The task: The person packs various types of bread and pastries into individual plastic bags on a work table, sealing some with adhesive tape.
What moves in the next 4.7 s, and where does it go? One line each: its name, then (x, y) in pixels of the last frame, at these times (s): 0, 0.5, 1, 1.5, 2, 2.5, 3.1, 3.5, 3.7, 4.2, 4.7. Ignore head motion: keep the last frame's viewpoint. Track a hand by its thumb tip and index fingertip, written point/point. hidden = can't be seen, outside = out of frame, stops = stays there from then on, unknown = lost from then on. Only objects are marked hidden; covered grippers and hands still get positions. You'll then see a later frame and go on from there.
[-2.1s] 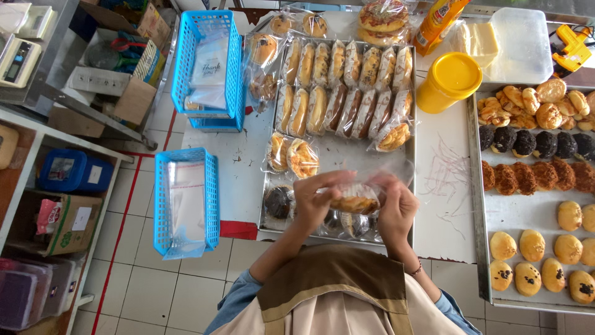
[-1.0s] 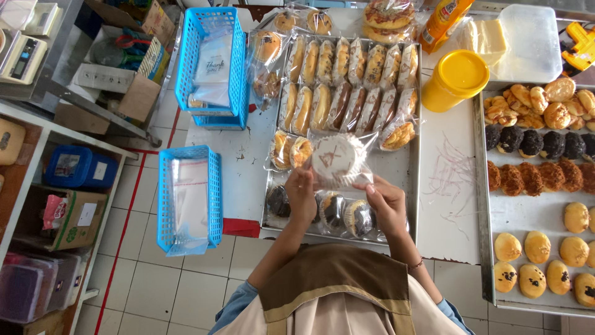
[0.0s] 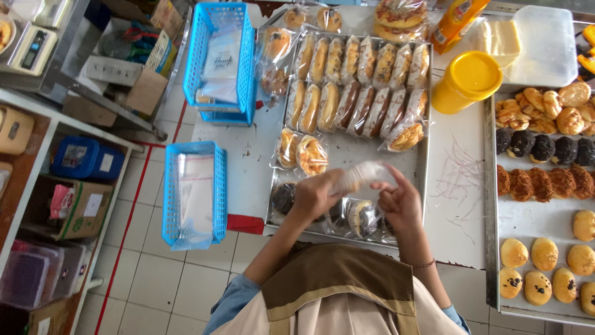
bagged golden-topped pastry in paper cup: (363, 177) (330, 156) (322, 158) stops
bagged golden-topped pastry in paper cup: (274, 80) (274, 80) (274, 80) (302, 120) (354, 195) (340, 205) (325, 204) (324, 197) (332, 202) (350, 219) hidden
left hand: (350, 187)/(345, 171) (334, 178)/(327, 173) (278, 108)/(260, 96) (290, 95)/(282, 96) (351, 200)/(361, 170) (330, 154)/(345, 163) (297, 164)/(308, 165) (282, 158)/(297, 159) (291, 181)/(326, 174) (332, 203)/(343, 185) (350, 202)/(356, 184)
right hand: (390, 176)/(382, 164) (323, 161)/(328, 143) (323, 160)/(336, 139) (301, 174)/(322, 135) (348, 205)/(371, 180) (358, 170)/(355, 173) (323, 231)/(314, 221) (336, 207)/(331, 204) (361, 186)/(360, 188) (397, 206)/(391, 211) (365, 191)/(363, 180)

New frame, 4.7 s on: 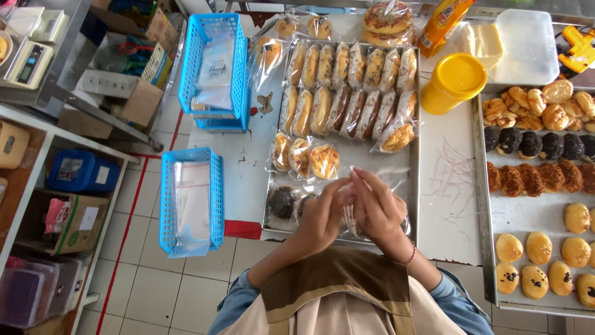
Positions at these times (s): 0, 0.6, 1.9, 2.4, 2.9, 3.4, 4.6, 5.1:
bagged golden-topped pastry in paper cup: hidden hidden (314, 176) (328, 185) (345, 196) (343, 156) (352, 150) (351, 157)
left hand: (343, 197)/(348, 179) (348, 197)/(353, 173) (307, 166)/(306, 161) (342, 176)/(324, 156) (310, 176)/(330, 173) (306, 164)/(313, 167) (331, 133)/(345, 138) (341, 148)/(330, 125)
right hand: (357, 185)/(354, 175) (398, 160)/(388, 158) (508, 159)/(496, 165) (338, 185)/(346, 178) (397, 178)/(385, 193) (366, 171)/(356, 175) (361, 180)/(364, 179) (434, 156)/(437, 144)

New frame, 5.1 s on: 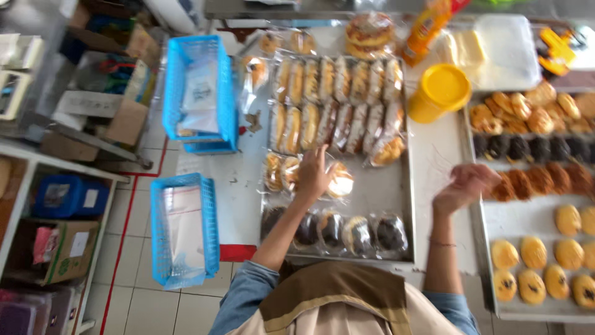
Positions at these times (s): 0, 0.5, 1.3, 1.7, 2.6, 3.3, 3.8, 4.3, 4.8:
bagged round bun with dark sprinkles: (255, 73) (255, 73) (336, 199) (336, 208) (350, 224) (314, 181) (333, 207) (336, 222) (332, 197)
left hand: (335, 165)/(323, 143) (246, 88)/(240, 86) (320, 198)/(335, 169) (325, 194)/(335, 193) (345, 215)/(347, 195) (320, 182)/(318, 176) (309, 196)/(291, 176) (320, 192)/(337, 187) (302, 164)/(319, 172)
right hand: (428, 173)/(430, 160) (430, 182)/(444, 165) (325, 222)/(346, 179) (354, 221)/(350, 203) (359, 196)/(358, 188) (450, 173)/(437, 168) (333, 216)/(342, 187) (378, 203)/(368, 197) (371, 169)/(367, 172)

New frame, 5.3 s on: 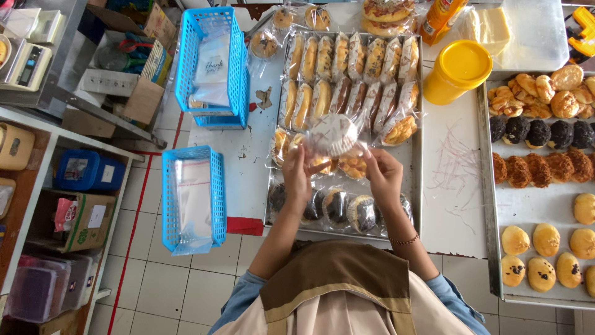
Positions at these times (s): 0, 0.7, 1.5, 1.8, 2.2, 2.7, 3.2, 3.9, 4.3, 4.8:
bagged golden-topped pastry in paper cup: (353, 164) (356, 160) (357, 158) (353, 162) (342, 148) (337, 149) stops
bagged round bun with dark sprinkles: (333, 136) (338, 148) (382, 161) (378, 165) (365, 152) (360, 154) stops
bagged round bun with chocolate chips: (263, 44) (263, 44) (263, 44) (263, 44) (263, 44) (263, 44) (336, 97) (352, 185) (355, 195) (358, 199)
left hand: (303, 149)/(315, 153) (305, 163)/(313, 157) (339, 169)/(356, 137) (347, 166)/(370, 142) (348, 162)/(349, 111) (263, 43)/(260, 40) (335, 77)/(336, 70) (342, 164)/(350, 154) (320, 173)/(326, 170) (351, 186)/(353, 170)
right hand: (367, 154)/(361, 154) (374, 154)/(374, 176) (380, 175)/(395, 153) (373, 177)/(395, 156) (362, 171)/(379, 148) (377, 158)/(388, 146) (336, 137)/(360, 89) (340, 205)/(359, 175) (410, 191)/(401, 186) (368, 172)/(367, 163)

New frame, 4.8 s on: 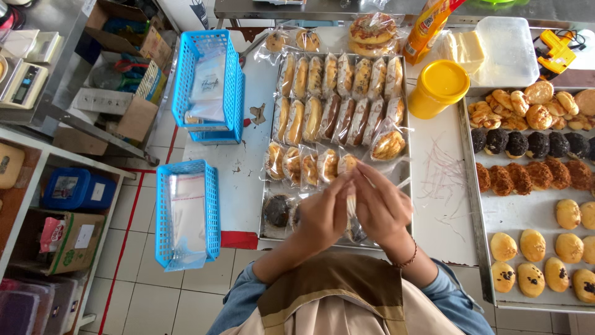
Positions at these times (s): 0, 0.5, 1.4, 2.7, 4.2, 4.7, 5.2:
bagged round bun with chocolate chips: (351, 207) (341, 191) (283, 156) (350, 206) (353, 171) (385, 163) (373, 169)
left hand: (344, 192)/(345, 176) (326, 172)/(325, 165) (288, 154)/(287, 154) (328, 173)/(349, 172) (323, 170)/(329, 172) (335, 146)/(327, 137) (264, 44)/(254, 53)
right hand: (359, 178)/(358, 169) (503, 141)/(494, 144) (437, 174)/(440, 167) (396, 185)/(373, 180) (382, 186)/(387, 186) (383, 181)/(396, 146) (371, 182)/(389, 146)

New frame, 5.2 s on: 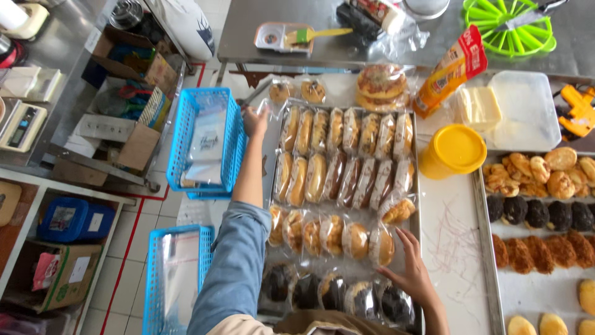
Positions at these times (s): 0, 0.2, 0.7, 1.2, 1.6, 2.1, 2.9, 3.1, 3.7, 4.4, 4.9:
bagged round bun with chocolate chips: (280, 91) (272, 93) (331, 275) (367, 322) outside outside (301, 284) (341, 302) (351, 321) (339, 242) (344, 250)
left hand: (268, 101)/(257, 108) (267, 88)/(267, 92) (330, 256)/(329, 266) (367, 318)/(376, 293) outside/(373, 331) (357, 332)/(364, 315) (341, 274)/(331, 261) (366, 317)/(345, 304) (325, 298)/(347, 281) (300, 254)/(312, 255) (308, 268)/(318, 270)
right hand: (378, 269)/(399, 230) (380, 260)/(405, 229) (319, 284)/(356, 266) (362, 326)/(375, 302) outside outside/(382, 327) (393, 309)/(385, 292) (336, 295)/(342, 283) (402, 306)/(386, 296) (376, 283)/(367, 273) (387, 280)/(373, 282)

